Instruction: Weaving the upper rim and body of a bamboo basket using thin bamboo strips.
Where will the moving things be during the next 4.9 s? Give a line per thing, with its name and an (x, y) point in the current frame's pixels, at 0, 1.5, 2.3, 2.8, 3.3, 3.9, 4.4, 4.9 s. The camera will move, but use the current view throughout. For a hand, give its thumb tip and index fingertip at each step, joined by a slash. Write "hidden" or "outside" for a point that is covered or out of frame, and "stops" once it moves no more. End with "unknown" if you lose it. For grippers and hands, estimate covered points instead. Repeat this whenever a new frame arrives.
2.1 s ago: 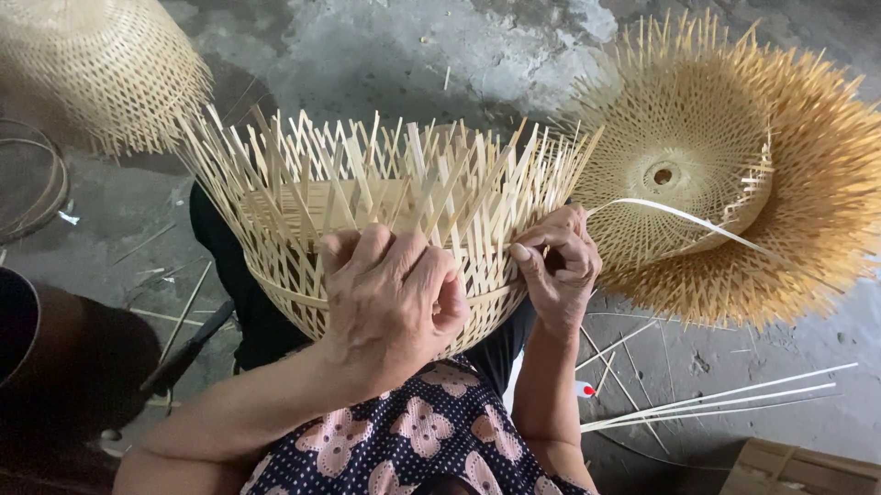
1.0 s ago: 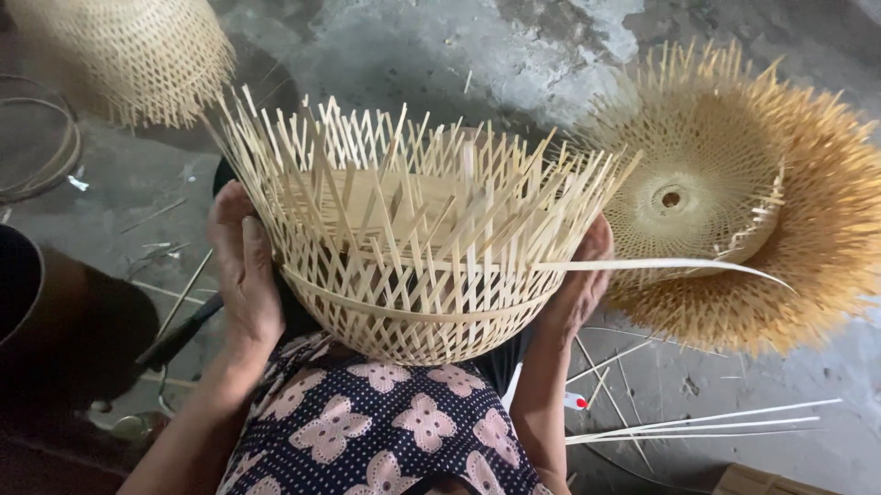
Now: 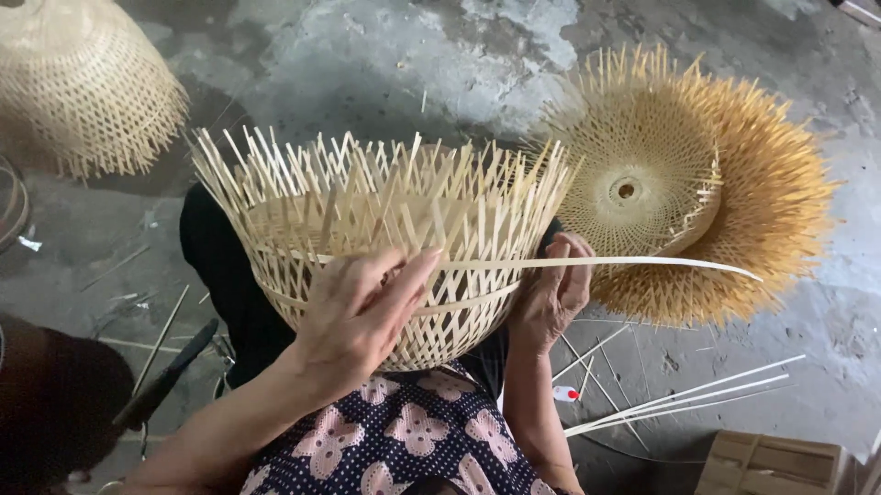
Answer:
long thin bamboo weaving strip: (599, 260) (640, 337) (615, 358) (583, 276) (611, 246) (617, 220) (618, 215) (599, 219)
left hand: (427, 295)/(425, 266) (437, 283)/(423, 271) (446, 277)/(427, 266) (439, 266)/(425, 258) (447, 275)/(421, 261) (453, 245)/(429, 256) (467, 252)/(448, 249) (449, 288)/(433, 273)
right hand: (563, 251)/(559, 236) (449, 280)/(459, 245) (465, 278)/(481, 275) (458, 276)/(486, 276) (507, 251)/(518, 246) (488, 256)/(506, 254) (489, 261)/(503, 258) (486, 268)/(497, 255)

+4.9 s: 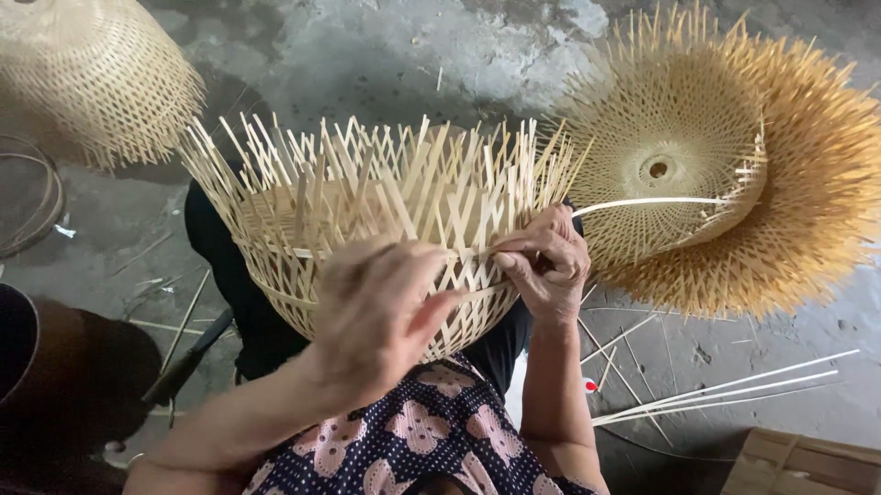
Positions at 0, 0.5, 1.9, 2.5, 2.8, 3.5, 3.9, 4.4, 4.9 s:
unfinished open-weave bamboo basket: (388, 239) (382, 232) (382, 243) (381, 245) (379, 245) (366, 253) (358, 258) (351, 256) (360, 253)
long thin bamboo weaving strip: (613, 203) (611, 195) (578, 218) (577, 221) (572, 223) (562, 261) (535, 273) (513, 266) (517, 261)
left hand: (449, 277)/(430, 262) (471, 283)/(452, 247) (372, 264)/(349, 247) (362, 264)/(337, 247) (363, 266)/(339, 247) (369, 265)/(331, 216) (373, 256)/(348, 254) (385, 254)/(366, 234) (401, 263)/(386, 255)
right hand: (490, 256)/(503, 242) (490, 256)/(501, 240) (502, 245)/(514, 241) (505, 247)/(514, 242) (504, 249)/(514, 246) (499, 247)/(518, 239) (391, 255)/(411, 201) (381, 269)/(378, 243) (439, 282)/(448, 260)

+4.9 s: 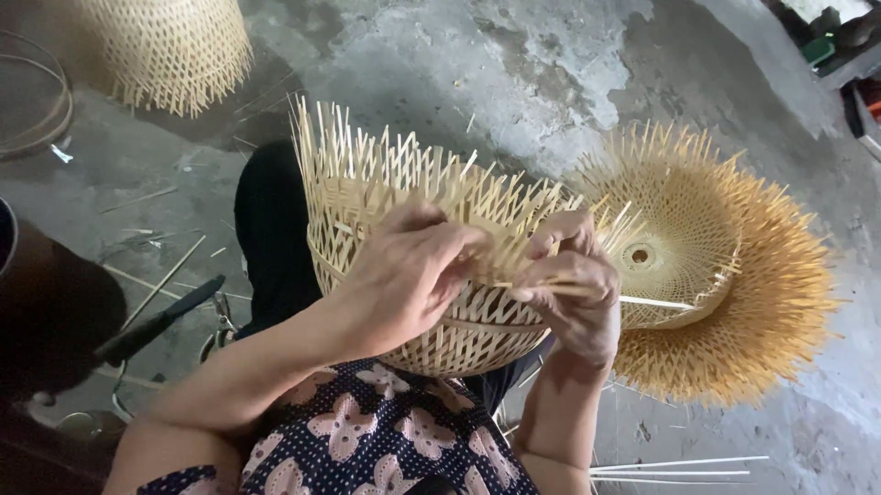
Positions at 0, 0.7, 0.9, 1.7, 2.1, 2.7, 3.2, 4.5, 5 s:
long thin bamboo weaving strip: (599, 294) (608, 297) (623, 298) (642, 296) (661, 287) (636, 307) (664, 320) (726, 391) (593, 291)
left hand: (480, 271)/(475, 261) (473, 273)/(498, 217) (487, 276)/(504, 252) (502, 272)/(516, 275) (407, 223)/(368, 164) (300, 207)/(338, 187) (480, 284)/(483, 271) (516, 304)/(500, 284) (496, 297)/(508, 262)
right hand: (518, 296)/(530, 279) (532, 306)/(547, 291) (507, 287)/(519, 270) (511, 263)/(528, 228) (661, 309)/(655, 302) (603, 296)/(593, 262) (590, 278)/(598, 269) (536, 287)/(537, 276) (505, 300)/(522, 286)

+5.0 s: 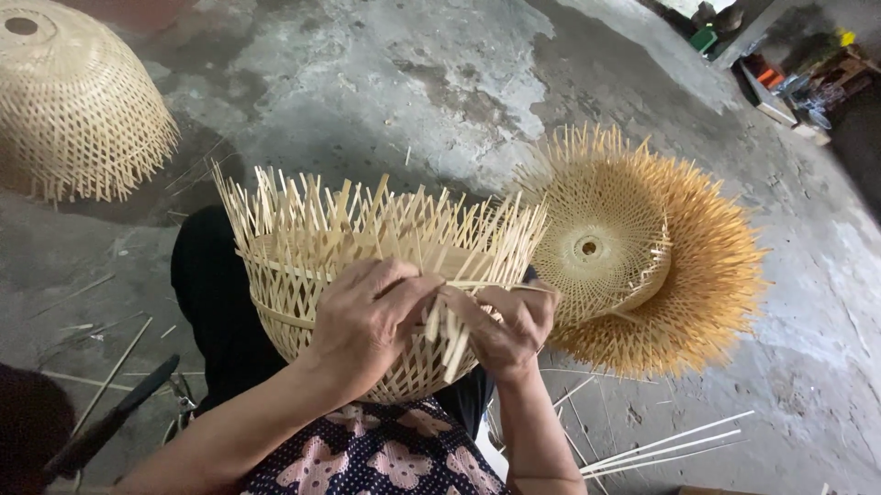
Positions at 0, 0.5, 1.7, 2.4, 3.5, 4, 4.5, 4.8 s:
unfinished open-weave bamboo basket: (380, 286) (380, 286) (385, 281) (381, 279) (383, 286) (405, 305) stops
long thin bamboo weaving strip: (516, 287) (575, 268) (574, 252) (576, 250) (558, 264) (581, 282) stops
left hand: (431, 313)/(431, 278) (438, 286)/(419, 286) (426, 274)/(413, 280) (460, 276)/(434, 272) (384, 278)/(372, 263) (409, 306)/(390, 295) (414, 282)/(408, 256) (423, 294)/(408, 284)
right hand: (440, 314)/(453, 298) (491, 280)/(497, 276) (478, 287)/(487, 285) (472, 289)/(480, 286) (479, 294)/(488, 293) (499, 292)/(506, 303) stops

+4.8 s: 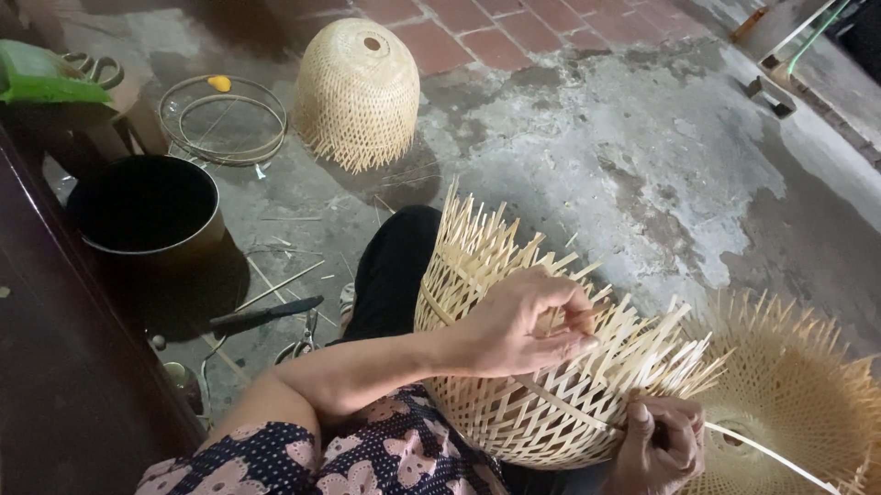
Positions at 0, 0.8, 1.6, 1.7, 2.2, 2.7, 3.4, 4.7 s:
unfinished open-weave bamboo basket: (548, 352) (542, 338) (544, 334) (538, 332) (540, 332) (511, 334) (521, 337) (549, 352)
long thin bamboo weaving strip: (743, 440) (749, 418) (756, 418) (756, 416) (757, 419) (677, 437) (741, 473) outside
left hand: (587, 352)/(579, 337) (601, 361)/(586, 352) (608, 352)/(601, 347) (601, 339)/(602, 338) (613, 373)/(617, 361) (467, 255)/(441, 197) (413, 246)/(407, 246) (577, 404)/(592, 390)
right hand: (635, 399)/(636, 410) (624, 395)/(630, 397) (617, 388)/(623, 392) (615, 387)/(623, 392) (612, 382)/(621, 388) (680, 427)/(674, 407) (672, 430)/(691, 411) (590, 388)/(606, 372)

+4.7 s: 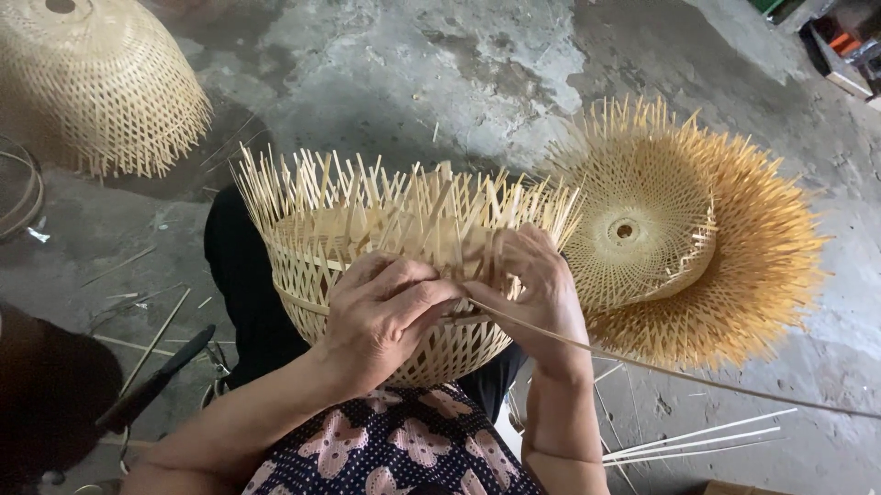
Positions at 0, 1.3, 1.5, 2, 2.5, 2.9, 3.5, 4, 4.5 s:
unfinished open-weave bamboo basket: (406, 275) (399, 265) (405, 260) (406, 266) (405, 266) (424, 284) (425, 287) (412, 288) (406, 273)
long thin bamboo weaving strip: (647, 366) (603, 247) (599, 226) (595, 239) (586, 246) (603, 267) (608, 268) (594, 269) (594, 250)
left hand: (453, 307)/(456, 290) (447, 294)/(439, 264) (437, 295)/(438, 265) (420, 272)/(405, 234) (422, 274)/(410, 251) (426, 289)/(409, 259) (424, 287)/(405, 268) (416, 277)/(412, 252) (433, 266)/(414, 244)
right hand: (458, 287)/(466, 264) (514, 281)/(531, 278) (518, 282)/(532, 278) (522, 280)/(533, 278) (518, 280)/(528, 280) (533, 284)/(542, 292) (533, 282)/(542, 291) (523, 283)/(531, 285) (513, 286)/(528, 287)

